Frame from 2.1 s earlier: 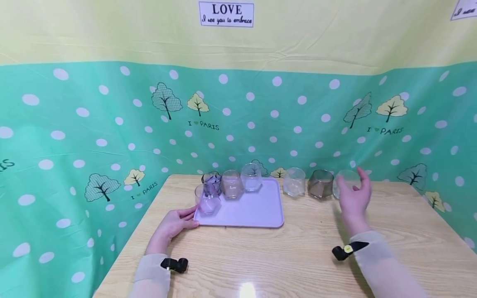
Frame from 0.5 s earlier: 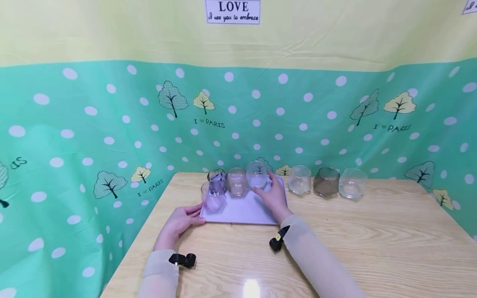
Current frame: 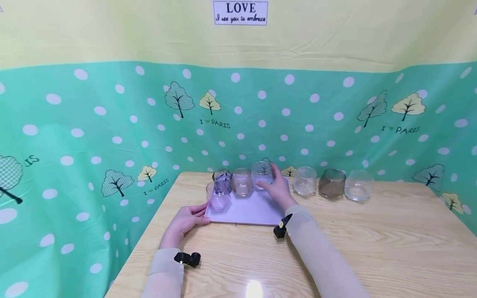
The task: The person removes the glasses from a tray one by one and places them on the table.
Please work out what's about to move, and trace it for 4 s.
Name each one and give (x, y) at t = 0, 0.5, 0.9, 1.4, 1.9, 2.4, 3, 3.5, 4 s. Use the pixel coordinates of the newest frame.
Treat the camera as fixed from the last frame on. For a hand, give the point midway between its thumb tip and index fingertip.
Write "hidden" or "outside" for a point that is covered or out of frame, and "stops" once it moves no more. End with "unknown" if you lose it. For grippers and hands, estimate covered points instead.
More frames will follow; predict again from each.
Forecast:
clear glass: (262, 175) (262, 176) (263, 177) (266, 180) (270, 184) (288, 194) (336, 202) (378, 207) (394, 201)
right hand: (263, 172) (262, 172) (264, 175) (265, 177) (270, 179) (289, 190) (338, 198) (384, 202) (400, 196)

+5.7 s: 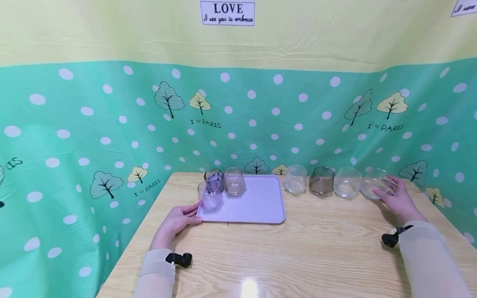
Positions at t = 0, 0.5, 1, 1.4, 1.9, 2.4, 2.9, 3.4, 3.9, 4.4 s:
right hand: (385, 182) (385, 182) (391, 183) (391, 182) (367, 176) (316, 173) (258, 175) (232, 176) stops

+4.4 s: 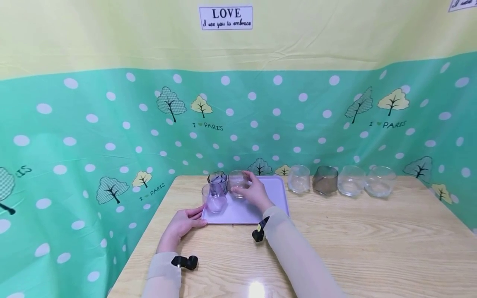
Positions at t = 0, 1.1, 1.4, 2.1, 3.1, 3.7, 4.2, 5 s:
amber tinted glass: (238, 184) (245, 188) (250, 187) (279, 196) (305, 200) stops
right hand: (235, 180) (244, 182) (251, 182) (280, 193) (306, 197) stops

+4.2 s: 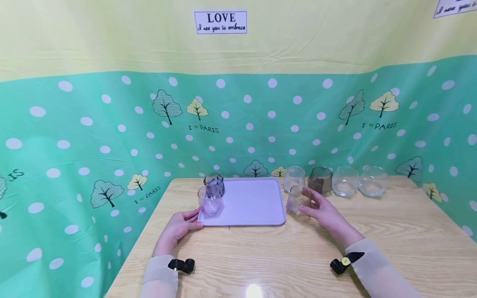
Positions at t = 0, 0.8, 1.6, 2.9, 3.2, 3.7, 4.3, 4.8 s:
right hand: (300, 198) (300, 198) (301, 198) (259, 186) (232, 197) (216, 198) (208, 198) (208, 198)

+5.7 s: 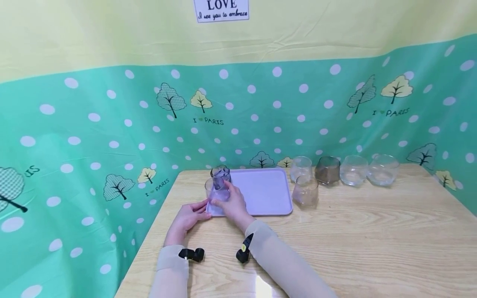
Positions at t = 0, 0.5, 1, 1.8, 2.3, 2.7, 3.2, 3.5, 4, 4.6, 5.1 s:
pink tinted glass: (218, 192) (218, 192) (223, 192) (251, 193) (274, 200) (294, 208) (321, 218) (333, 214) (344, 199) (340, 193) (339, 193)
right hand: (216, 191) (216, 191) (221, 191) (250, 191) (272, 199) (292, 208) (320, 216) (332, 214) (347, 197) (342, 190) (340, 190)

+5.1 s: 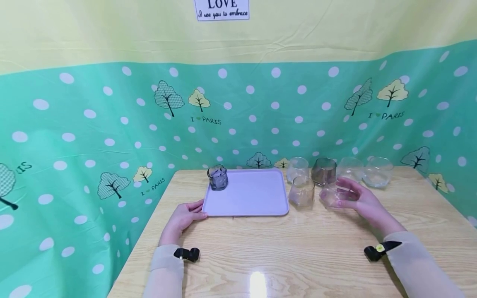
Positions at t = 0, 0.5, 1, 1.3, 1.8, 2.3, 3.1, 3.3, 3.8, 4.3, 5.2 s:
right hand: (336, 191) (337, 191) (337, 191) (337, 191) (338, 192) (347, 182) (285, 182) (260, 186) (230, 185) (223, 178) (215, 173)

